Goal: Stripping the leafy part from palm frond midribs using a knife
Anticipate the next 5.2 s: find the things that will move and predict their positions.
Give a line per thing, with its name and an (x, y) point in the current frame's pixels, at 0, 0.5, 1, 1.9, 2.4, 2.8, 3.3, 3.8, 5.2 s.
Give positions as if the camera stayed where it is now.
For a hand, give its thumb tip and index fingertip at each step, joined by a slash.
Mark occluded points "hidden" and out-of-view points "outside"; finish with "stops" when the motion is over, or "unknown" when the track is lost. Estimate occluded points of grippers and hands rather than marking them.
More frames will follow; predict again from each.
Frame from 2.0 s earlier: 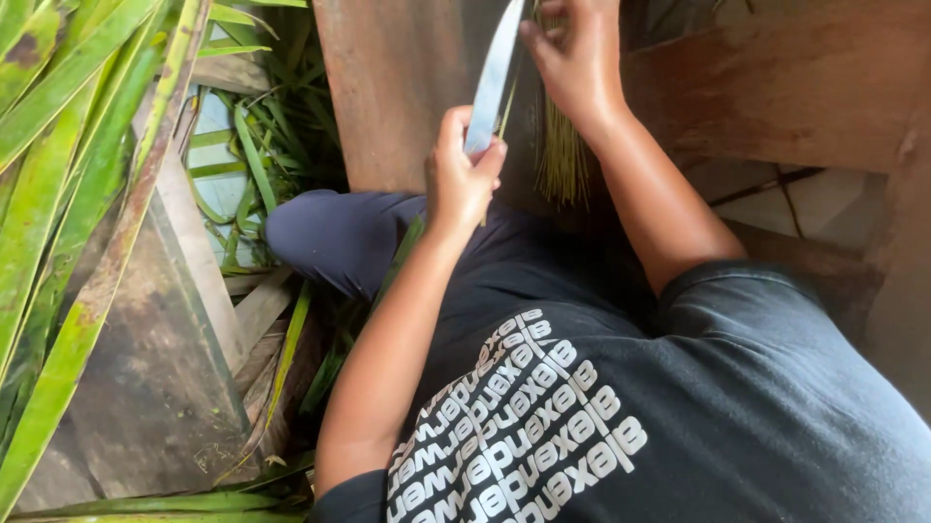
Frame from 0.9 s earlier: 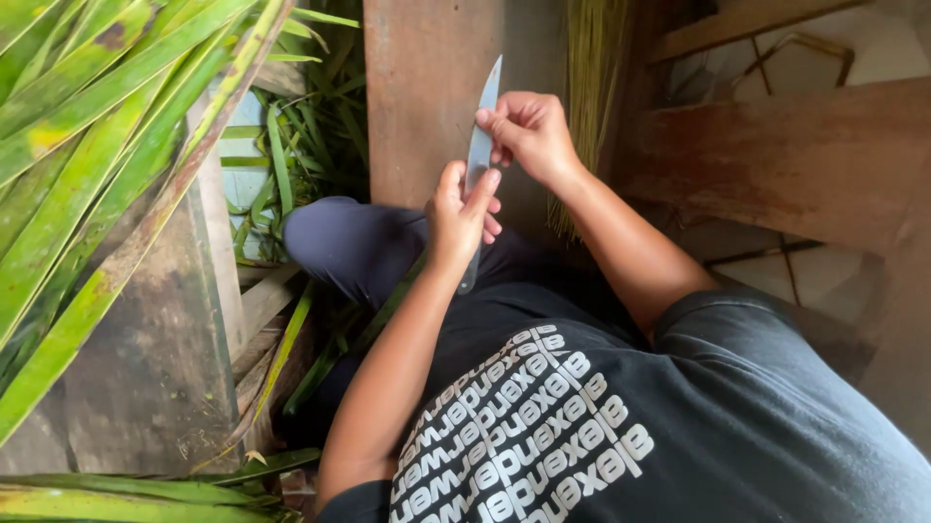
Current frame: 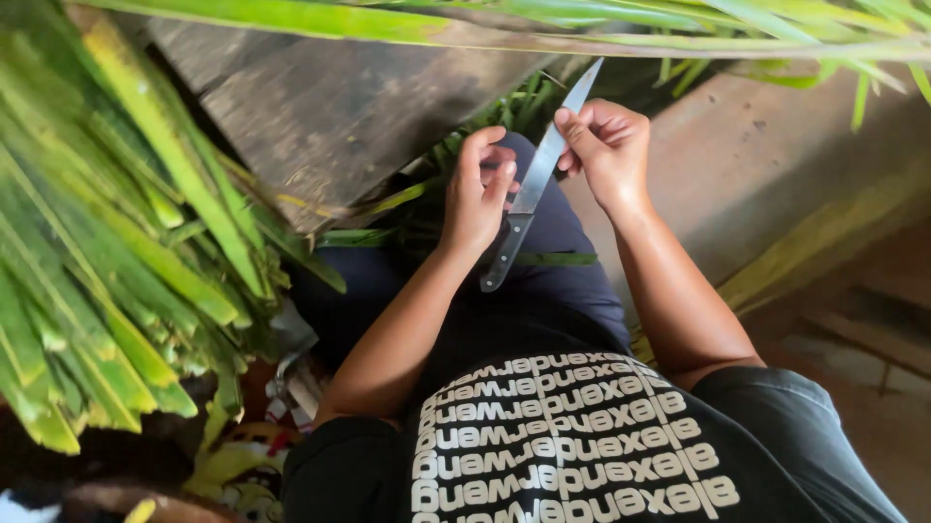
knife with black handle: (538, 174) (536, 151) (504, 148) (447, 108) (462, 177) (528, 193) (548, 195) (561, 198) (548, 169)
palm leaflet with midrib: hidden hidden (445, 67) (458, 65) (474, 96) (496, 86) (493, 96) (493, 99) (516, 76)
left hand: (507, 164)/(498, 133) (539, 188)/(539, 184) (511, 188)/(501, 174) (440, 149)/(436, 143) (478, 207)/(487, 200) (516, 221)/(523, 214) (538, 214)/(533, 174) (539, 224)/(542, 179) (531, 190)/(534, 157)
right hand: (563, 112)/(565, 144) (593, 93)/(577, 119) (438, 141)/(450, 130) (453, 175)/(460, 146) (521, 225)/(517, 205) (554, 199)/(545, 190) (556, 194)/(547, 204) (571, 192)/(566, 195) (568, 175)/(557, 198)

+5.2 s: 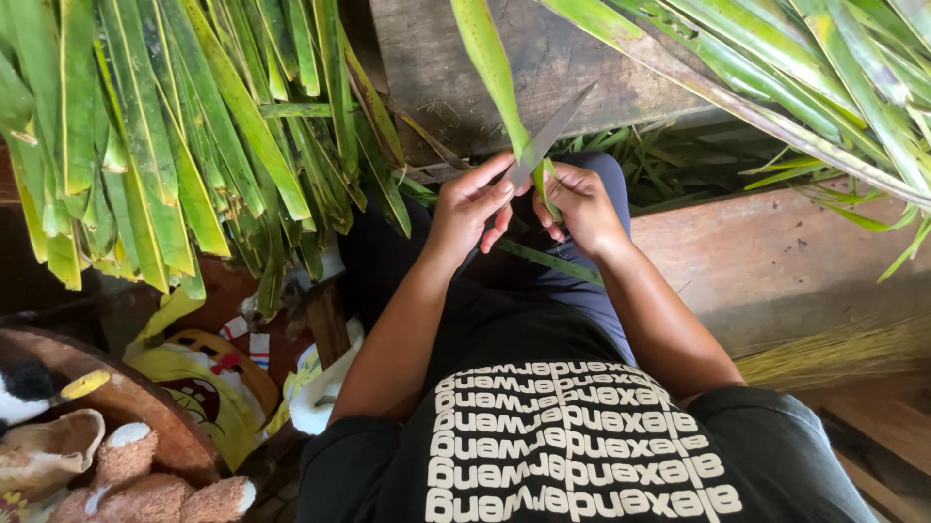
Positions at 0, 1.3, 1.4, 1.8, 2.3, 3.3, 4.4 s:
knife with black handle: (525, 164) (521, 144) (521, 141) (503, 132) (519, 134) (499, 116) (501, 124)
palm leaflet with midrib: (492, 70) (487, 72) (486, 73) (474, 72) (486, 77) (471, 75) (477, 101)
left hand: (509, 185)/(512, 152) (504, 177)/(500, 131) (503, 174)/(499, 129) (490, 160)/(483, 117) (502, 171)/(495, 131) (483, 158)/(473, 118) (490, 156)/(480, 119)
right hand: (544, 169)/(534, 192) (533, 169)/(522, 177) (533, 171)/(521, 180) (535, 178)/(519, 190) (516, 169)/(512, 174) (510, 161)/(502, 157) (505, 174)/(501, 173)

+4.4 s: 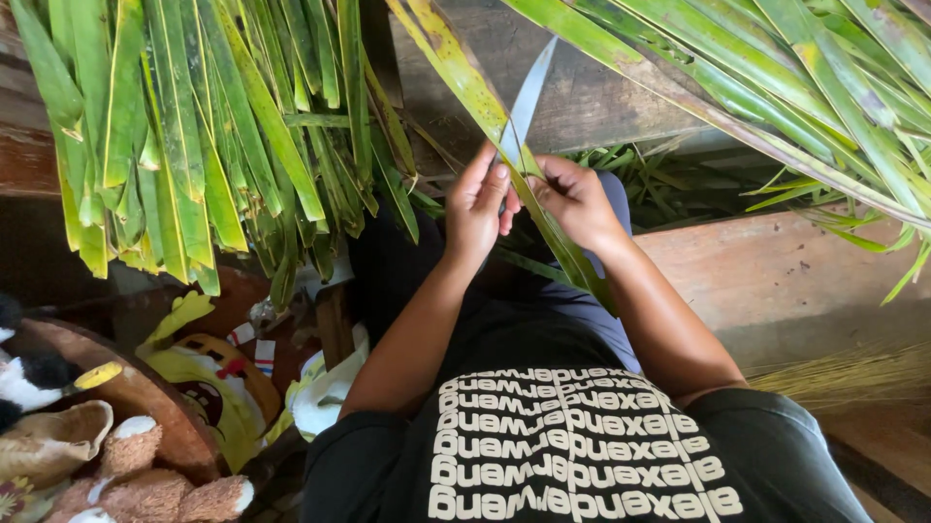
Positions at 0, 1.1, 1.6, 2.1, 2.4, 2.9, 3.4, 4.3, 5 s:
knife with black handle: (514, 138) (516, 144) (501, 136) (493, 132) (512, 138) (505, 138) (524, 153) (510, 144) (468, 122)
palm leaflet with midrib: (492, 116) (493, 127) (512, 159) (509, 152) (509, 150) (516, 154) (528, 163) (533, 156) (543, 149)
left hand: (502, 169)/(494, 133) (505, 171)/(499, 139) (494, 162)/(488, 131) (485, 159)/(479, 131) (504, 167)/(498, 137) (497, 165)/(491, 136) (512, 183)/(500, 148) (499, 176)/(489, 140) (460, 154)/(446, 119)
right hand: (517, 186)/(513, 185) (519, 182)/(514, 182) (518, 187)/(515, 181) (533, 189)/(534, 191) (516, 178)/(513, 171) (533, 192)/(536, 194) (531, 185)/(534, 183) (530, 180)/(531, 181) (556, 177)/(558, 180)

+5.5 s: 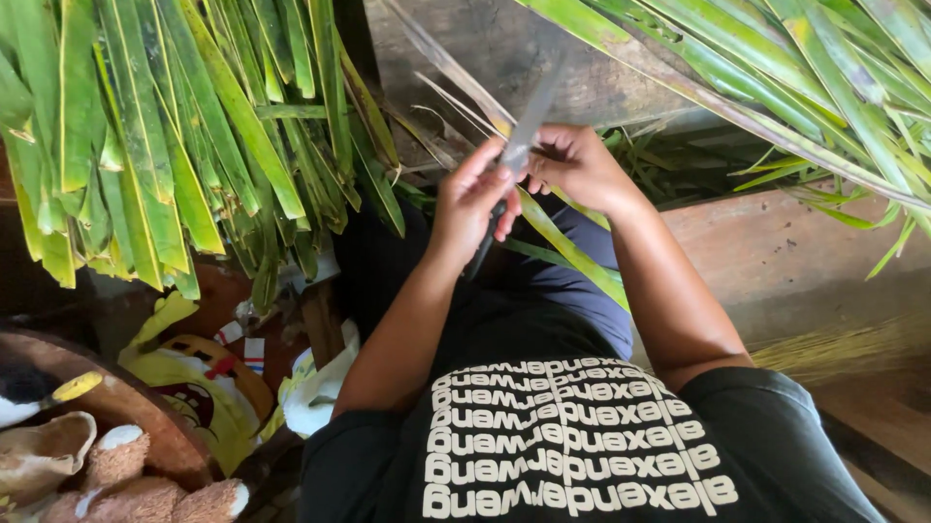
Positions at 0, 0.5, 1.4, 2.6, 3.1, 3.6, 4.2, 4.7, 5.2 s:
knife with black handle: (516, 153) (525, 176) (507, 165) (521, 166) (513, 149) (477, 127) (491, 126) (493, 134) (497, 138)
palm leaflet with midrib: (502, 123) (494, 115) (451, 90) (406, 91) (424, 86) (417, 101) (405, 84) (402, 90) (415, 85)
left hand: (505, 171)/(502, 131) (519, 188)/(512, 139) (500, 180)/(500, 140) (509, 185)/(508, 144) (504, 167)/(497, 132) (470, 146)/(471, 124) (479, 153)/(484, 127) (478, 163)/(482, 132) (482, 169)/(481, 123)
right hand: (523, 162)/(525, 166) (544, 181)/(543, 189) (533, 183)/(534, 196) (531, 164)/(530, 165) (524, 168)/(523, 151) (520, 176)/(514, 166) (526, 161)/(505, 148) (506, 156)/(504, 154) (501, 161)/(503, 157)

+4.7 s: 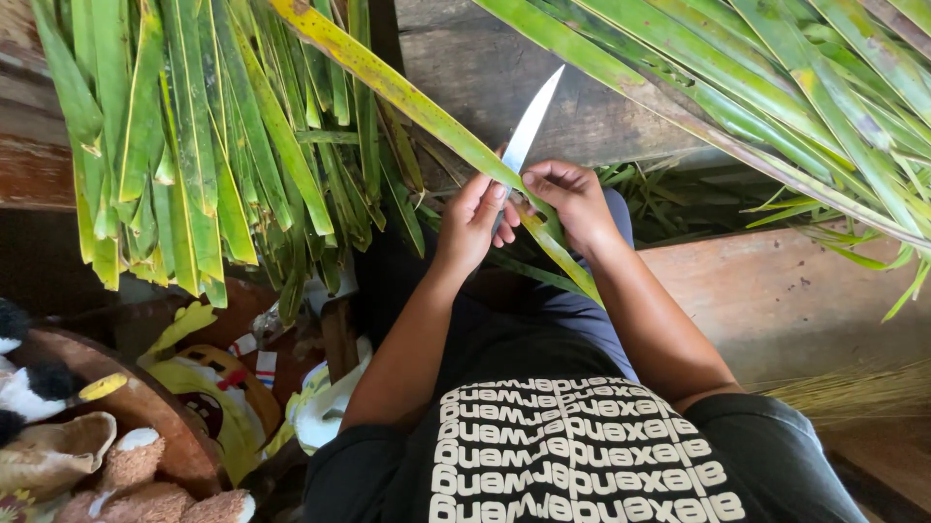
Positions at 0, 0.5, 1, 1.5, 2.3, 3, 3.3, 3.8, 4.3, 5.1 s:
knife with black handle: (514, 160) (517, 164) (511, 169) (482, 145) (518, 167) (488, 148) (507, 153) (498, 158) (521, 168) (533, 169)
palm leaflet with midrib: (429, 116) (442, 111) (454, 115) (445, 125) (479, 142) (464, 146) (473, 147) (487, 169) (510, 175) (505, 190)
left hand: (498, 187)/(504, 158) (502, 193)/(503, 150) (500, 193)/(499, 153) (474, 162)/(486, 144) (499, 188)/(510, 166) (479, 165)/(495, 159) (498, 176)/(511, 166) (488, 171)/(502, 157) (511, 192)/(513, 166) (521, 197)/(532, 209)
right hand: (525, 181)/(523, 179) (520, 186)/(522, 182) (525, 191)/(526, 189) (536, 220)/(530, 217) (515, 197)/(517, 197) (530, 221)/(528, 220) (514, 198)/(509, 189) (536, 216)/(536, 213) (529, 187)/(527, 180) (534, 185)/(535, 190)

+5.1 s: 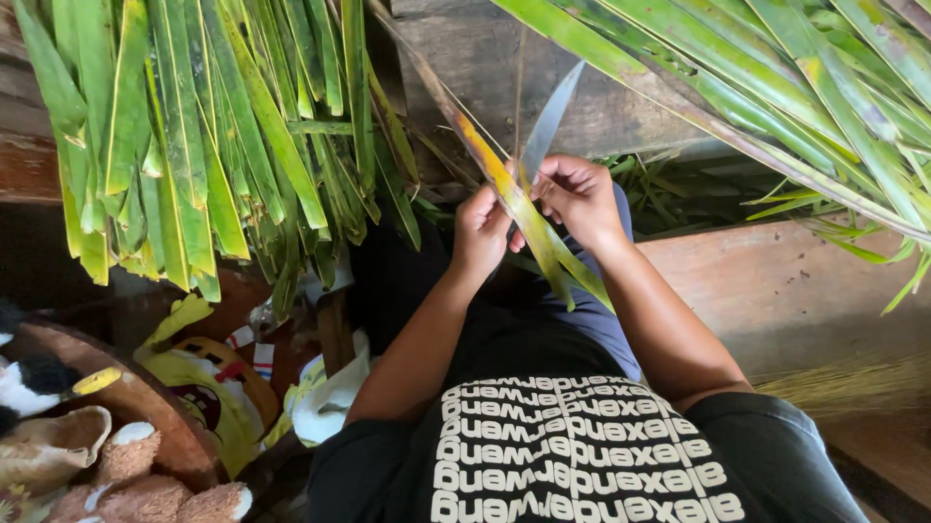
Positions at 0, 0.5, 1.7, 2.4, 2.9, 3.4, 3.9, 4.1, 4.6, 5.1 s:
knife with black handle: (531, 160) (477, 119) (419, 154) (529, 175) (508, 162) (491, 152) (530, 180) (520, 164) (504, 155) (484, 149)
palm leaflet with midrib: (502, 182) (488, 184) (529, 119) (505, 135) (495, 136) (508, 168) (512, 138) (503, 132) (517, 169) (511, 167)
left hand: (519, 189)/(530, 200) (467, 164)/(466, 133) (428, 186)/(382, 145) (525, 198)/(520, 144) (504, 185)/(495, 132) (489, 175)/(476, 122) (527, 202)/(518, 144) (514, 191)/(505, 135) (503, 185)/(493, 129) (484, 176)/(467, 119)
right hand: (532, 176)/(532, 181) (540, 192)/(535, 191) (552, 154)/(543, 158) (544, 175)/(540, 182) (545, 188)/(535, 187) (543, 199)/(534, 199) (547, 179)/(539, 182) (544, 183)/(536, 187) (542, 196)/(535, 195) (541, 197)/(533, 195)

